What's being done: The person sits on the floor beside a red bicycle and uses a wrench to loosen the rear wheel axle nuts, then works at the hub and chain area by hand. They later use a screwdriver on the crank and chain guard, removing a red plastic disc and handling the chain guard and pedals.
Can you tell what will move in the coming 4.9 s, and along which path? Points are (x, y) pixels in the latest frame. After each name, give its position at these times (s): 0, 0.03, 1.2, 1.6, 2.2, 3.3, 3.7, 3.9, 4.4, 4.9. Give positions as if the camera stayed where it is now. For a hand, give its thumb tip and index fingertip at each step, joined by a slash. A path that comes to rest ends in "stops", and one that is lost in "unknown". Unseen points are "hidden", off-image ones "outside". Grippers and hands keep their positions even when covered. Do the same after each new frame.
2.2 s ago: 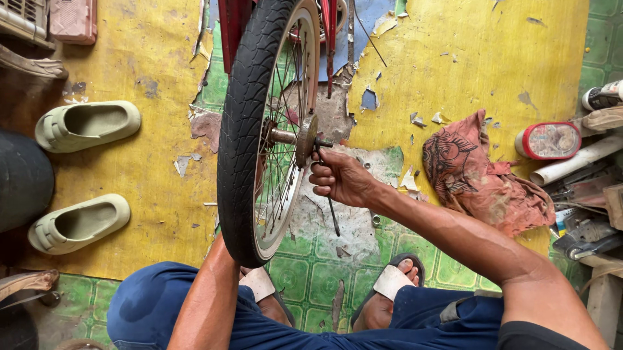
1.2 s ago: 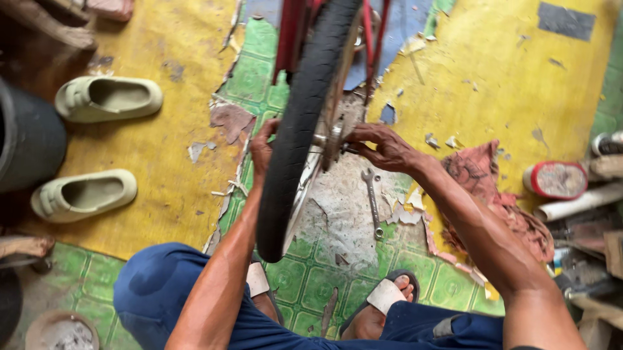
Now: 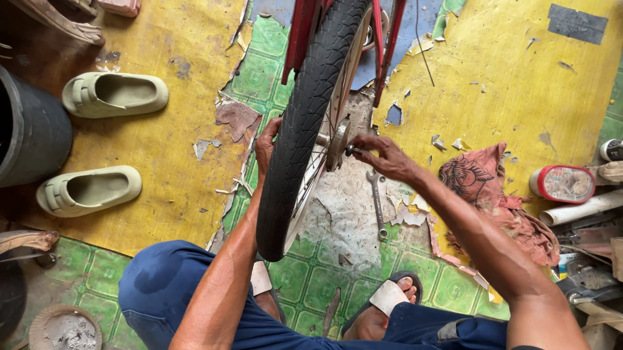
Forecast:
bicycle wheel with black tire: (311, 131) (311, 131) (309, 124) (317, 121) (311, 119) stops
black open-end wrench: (351, 151) (352, 151) (354, 139) (360, 177) (357, 133) (360, 181) (362, 153) (355, 133) (353, 132) (360, 159)
left hand: (302, 132)/(296, 123) (302, 133)/(297, 123) (300, 120)/(298, 114) (297, 110)/(299, 110) (295, 114)/(297, 111) (300, 121)/(299, 116) (301, 127)/(300, 123) (299, 125)/(299, 122) (302, 134)/(301, 131) (299, 121)/(298, 119)
right hand: (355, 155)/(349, 152) (354, 154)/(350, 151) (354, 138)/(350, 136) (361, 135)/(356, 144) (360, 134)/(355, 134) (358, 139)/(353, 148) (360, 139)/(355, 140) (358, 135)/(354, 130) (355, 132)/(351, 127) (358, 137)/(349, 141)

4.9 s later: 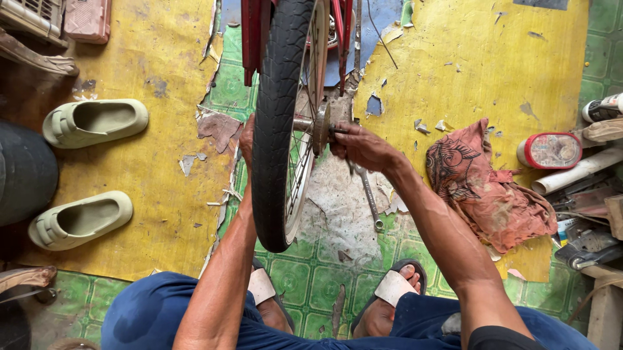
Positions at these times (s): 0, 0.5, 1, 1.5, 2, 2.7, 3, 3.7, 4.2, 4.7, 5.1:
black open-end wrench: (343, 153) (345, 172) (337, 130) (333, 129) (343, 149) (336, 177) (338, 167) (333, 129) (334, 130) (340, 144) (340, 142)
right hand: (337, 132)/(330, 137) (338, 136)/(335, 143) (341, 131)/(335, 126) (336, 131)/(329, 129) (338, 132)/(331, 137) (334, 136)/(332, 142) (338, 136)/(334, 142) (337, 132)/(330, 127) (338, 130)/(331, 132) (336, 134)/(331, 131) (335, 146)/(332, 144)

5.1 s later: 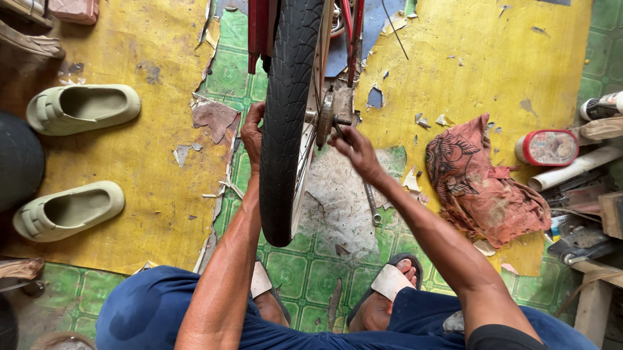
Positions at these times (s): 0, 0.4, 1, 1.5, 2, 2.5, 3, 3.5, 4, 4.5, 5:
bicycle wheel with black tire: (295, 116) (296, 115) (298, 114) (319, 113) (315, 111) (309, 112) (301, 114) (306, 113) (297, 114) (293, 113) (291, 113)
black open-end wrench: (341, 134) (337, 142) (347, 131) (362, 94) (361, 69) (347, 104) (340, 154) (353, 160) (348, 116) (340, 116) (345, 145)
left hand: (287, 115)/(279, 108) (285, 112)/(279, 105) (273, 107)/(276, 105) (282, 107)/(286, 105) (281, 106)/(286, 104) (279, 108)/(283, 106) (273, 105)/(280, 103) (276, 105)/(281, 103) (271, 104)/(277, 103) (270, 107)/(276, 105) (285, 114)/(277, 106)
right hand: (335, 139)/(332, 136) (334, 156)/(333, 147) (357, 159)/(351, 133) (385, 82)/(372, 82) (379, 43)/(367, 53) (351, 86)/(353, 81) (334, 157)/(335, 153) (345, 138)/(347, 147) (351, 124)/(342, 134) (341, 120)/(338, 121) (341, 120)/(336, 130)

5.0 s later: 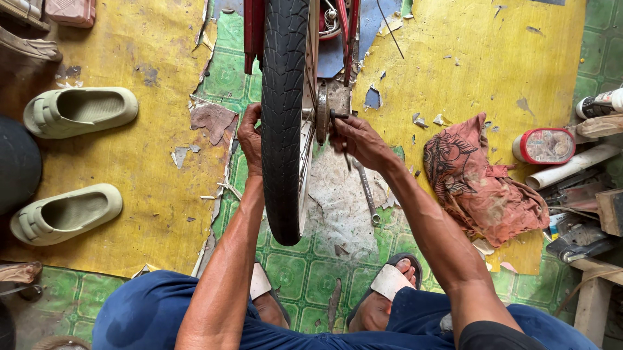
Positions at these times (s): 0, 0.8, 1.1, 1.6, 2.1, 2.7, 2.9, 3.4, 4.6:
bicycle wheel with black tire: (288, 114) (292, 113) (293, 113) (310, 113) (307, 114) (304, 114) (304, 114) (297, 114) (290, 113)
black open-end wrench: (343, 146) (352, 118) (355, 111) (352, 110) (354, 110) (357, 124) (365, 134) (358, 138) (344, 136)
left hand: (282, 115)/(274, 107) (267, 107)/(273, 105) (267, 107)/(273, 104) (276, 109)/(281, 106) (275, 109)/(280, 106) (274, 108)/(279, 106) (274, 107)/(279, 105) (269, 108)/(275, 106) (280, 115)/(272, 108)
right hand: (338, 121)/(333, 130) (337, 122)/(339, 110) (335, 120)/(338, 110) (343, 108)/(344, 123) (341, 108)/(343, 129) (342, 110)/(341, 126) (341, 116)/(341, 121) (338, 115)/(344, 129) (334, 123)/(332, 124)

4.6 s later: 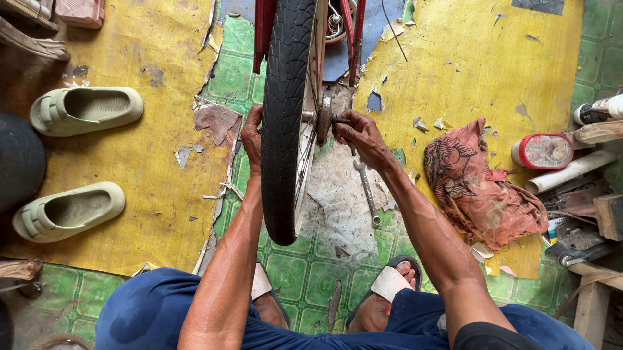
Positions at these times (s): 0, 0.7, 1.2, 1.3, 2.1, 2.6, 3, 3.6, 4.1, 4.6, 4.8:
black open-end wrench: (347, 138) (341, 153) (336, 132) (336, 132) (340, 129) (338, 129) (337, 131) (336, 130) (340, 128) (354, 139) (350, 182)
left hand: (284, 116)/(277, 109) (285, 117)/(277, 109) (283, 116)/(277, 110) (283, 116)/(277, 110) (273, 104)/(278, 104) (279, 111)/(277, 109) (286, 116)/(278, 110) (283, 115)/(278, 110) (286, 115)/(279, 108) (278, 112)/(277, 108) (274, 110)/(277, 113)
right hand: (337, 125)/(334, 126) (338, 129)/(332, 132) (334, 129)/(329, 125) (335, 128)/(329, 124) (335, 122)/(332, 120) (335, 126)/(331, 124) (333, 123)/(332, 123) (335, 120)/(333, 117) (335, 122)/(335, 125) (354, 131)/(349, 141) (346, 145)/(344, 150)

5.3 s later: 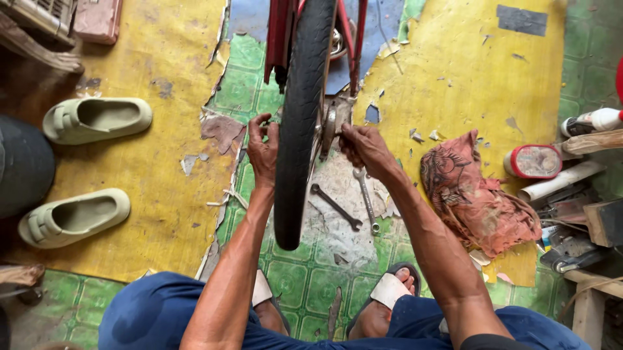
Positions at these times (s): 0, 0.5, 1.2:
bicycle wheel with black tire: (305, 121) (317, 116) (345, 120)
left hand: (272, 120)/(267, 113) (291, 160)/(279, 149) (275, 139)/(277, 139)
right hand: (344, 125)/(344, 147) (346, 127)/(348, 140) (363, 125)/(362, 124)

